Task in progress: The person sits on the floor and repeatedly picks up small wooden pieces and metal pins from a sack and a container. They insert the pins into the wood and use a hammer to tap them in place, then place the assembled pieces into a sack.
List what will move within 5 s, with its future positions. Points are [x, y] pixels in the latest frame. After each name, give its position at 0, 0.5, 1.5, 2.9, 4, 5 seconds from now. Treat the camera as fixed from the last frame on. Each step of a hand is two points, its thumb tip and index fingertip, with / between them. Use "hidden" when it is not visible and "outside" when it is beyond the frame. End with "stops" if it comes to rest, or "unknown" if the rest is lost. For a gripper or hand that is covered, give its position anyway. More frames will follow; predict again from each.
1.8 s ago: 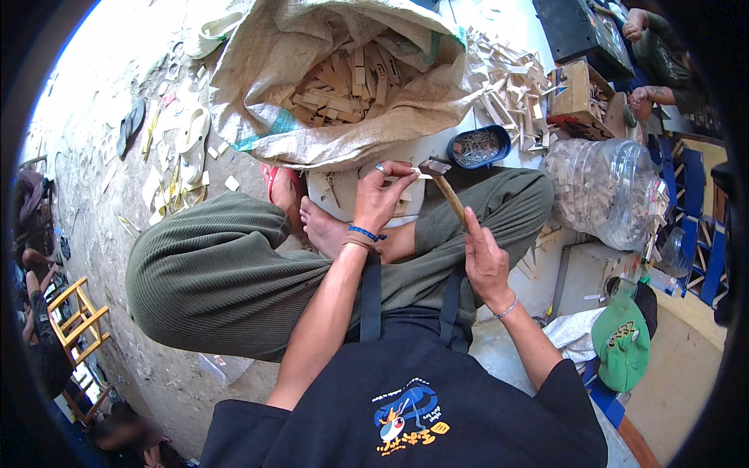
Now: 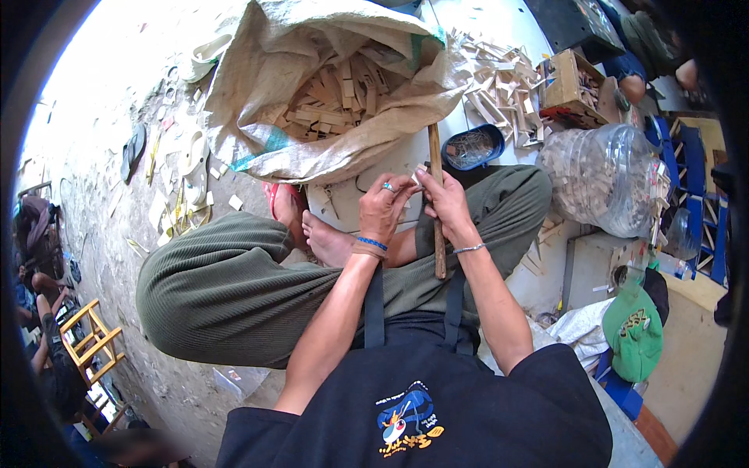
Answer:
hammer with wooden handle: [438, 199] [441, 199] [480, 212] [460, 212] [460, 202] [474, 201]
right hand: [419, 170]/[419, 178] [424, 171]/[427, 179] [474, 226]/[479, 219] [476, 238]/[472, 206] [484, 228]/[477, 193] [485, 233]/[489, 210]

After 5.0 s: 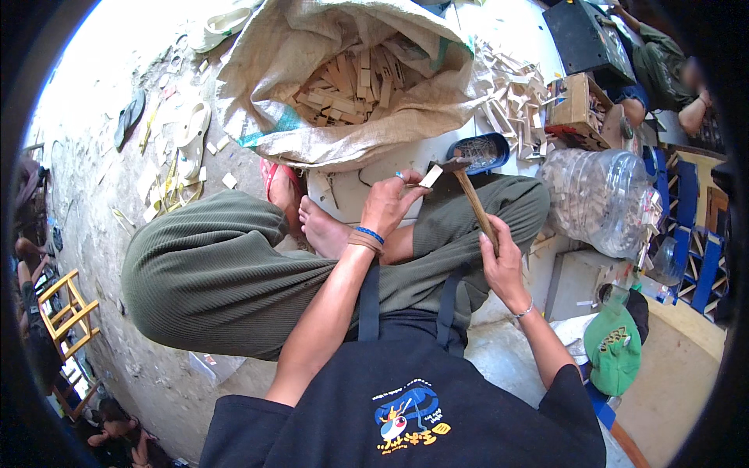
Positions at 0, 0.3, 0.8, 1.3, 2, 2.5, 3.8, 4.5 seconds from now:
hammer with wooden handle: [476, 206] [491, 269] [478, 263] stops
small pinned wooden assembly: [431, 177] [435, 164] [466, 201] [462, 226] [460, 216] [439, 187] [424, 183] [421, 183]
left hand: [423, 189]/[418, 177] [426, 180]/[423, 168] [451, 216]/[453, 197] [451, 234]/[454, 223] [434, 212]/[441, 201] [421, 180]/[420, 162] [422, 189]/[425, 170] [421, 188]/[424, 169]
right hand: [483, 238]/[490, 216] [497, 280]/[506, 268] [487, 213]/[487, 203] [481, 231]/[481, 221] [478, 224]/[478, 212] [447, 192]/[446, 186] [432, 187]/[432, 182] [431, 184]/[428, 177]

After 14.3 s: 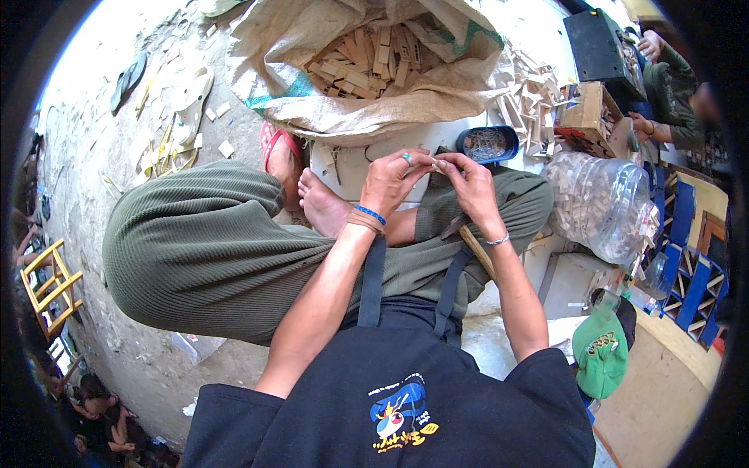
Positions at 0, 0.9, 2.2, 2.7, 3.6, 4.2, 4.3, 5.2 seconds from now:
hammer with wooden handle: [479, 253] [481, 259] [461, 208] [464, 207] [469, 201] [465, 191] [455, 190] [462, 186]
small pinned wooden assembly: [437, 165] [435, 167] [432, 164] [430, 163] [433, 163] [426, 146] stops
left hand: [431, 170]/[431, 160] [425, 169]/[426, 164] [421, 170]/[423, 164] [419, 169]/[421, 163] [423, 170]/[423, 157] [419, 153]/[406, 136] stops
right hand: [442, 162]/[440, 157] [488, 287]/[500, 268] [469, 242]/[475, 215] [469, 241]/[474, 214] [473, 233]/[482, 205] [461, 227]/[477, 198] stops

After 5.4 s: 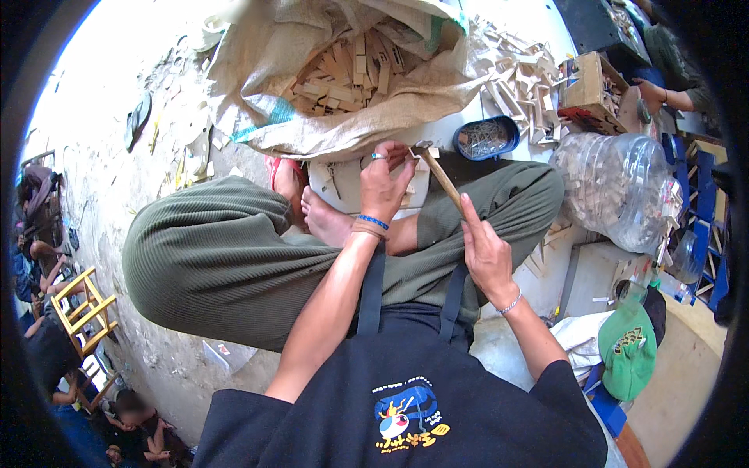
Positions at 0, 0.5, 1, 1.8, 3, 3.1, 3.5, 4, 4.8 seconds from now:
hammer with wooden handle: [451, 191] [455, 184] [492, 265] [483, 254] [483, 254] [483, 254] [483, 254] [466, 232] [465, 215]
small pinned wooden assembly: [423, 152] [418, 155] [440, 139] [544, 172] [482, 158] [482, 147] [551, 99] hidden hidden
left hand: [413, 161]/[401, 145] [412, 162]/[400, 145] [428, 151]/[425, 137] [517, 185]/[512, 110] [473, 186]/[466, 116] [467, 164]/[453, 96] [474, 205]/[469, 147] [455, 223]/[448, 189] [456, 235]/[450, 203]
right hand: [468, 230]/[466, 197] [470, 227]/[474, 194] [486, 272]/[499, 263] [542, 195]/[552, 131] [480, 188]/[490, 104] [483, 174]/[487, 109] [549, 101]/[555, 89] [372, 100]/[371, 80] [400, 65]/[406, 56]

